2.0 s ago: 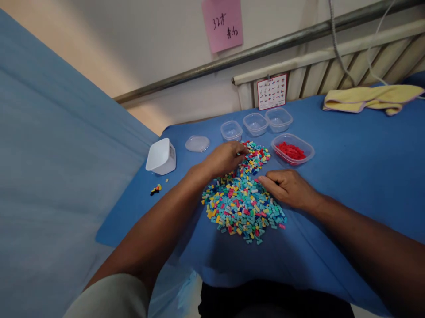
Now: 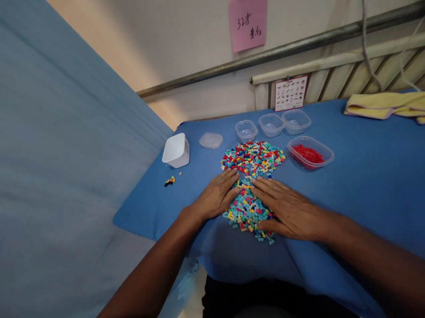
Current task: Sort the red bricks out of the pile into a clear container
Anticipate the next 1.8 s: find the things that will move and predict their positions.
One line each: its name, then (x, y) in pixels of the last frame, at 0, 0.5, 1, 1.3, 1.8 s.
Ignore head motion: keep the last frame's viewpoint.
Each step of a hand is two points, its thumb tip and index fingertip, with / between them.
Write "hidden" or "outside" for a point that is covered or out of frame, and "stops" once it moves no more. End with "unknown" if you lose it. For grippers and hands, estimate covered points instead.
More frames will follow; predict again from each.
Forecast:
left hand: (239, 192)/(239, 177) (239, 216)/(245, 203) (277, 257)/(288, 248) (291, 305)/(307, 286) (279, 280)/(291, 253)
right hand: (257, 227)/(249, 190) (267, 195)/(255, 184) (283, 174)/(273, 184) stops

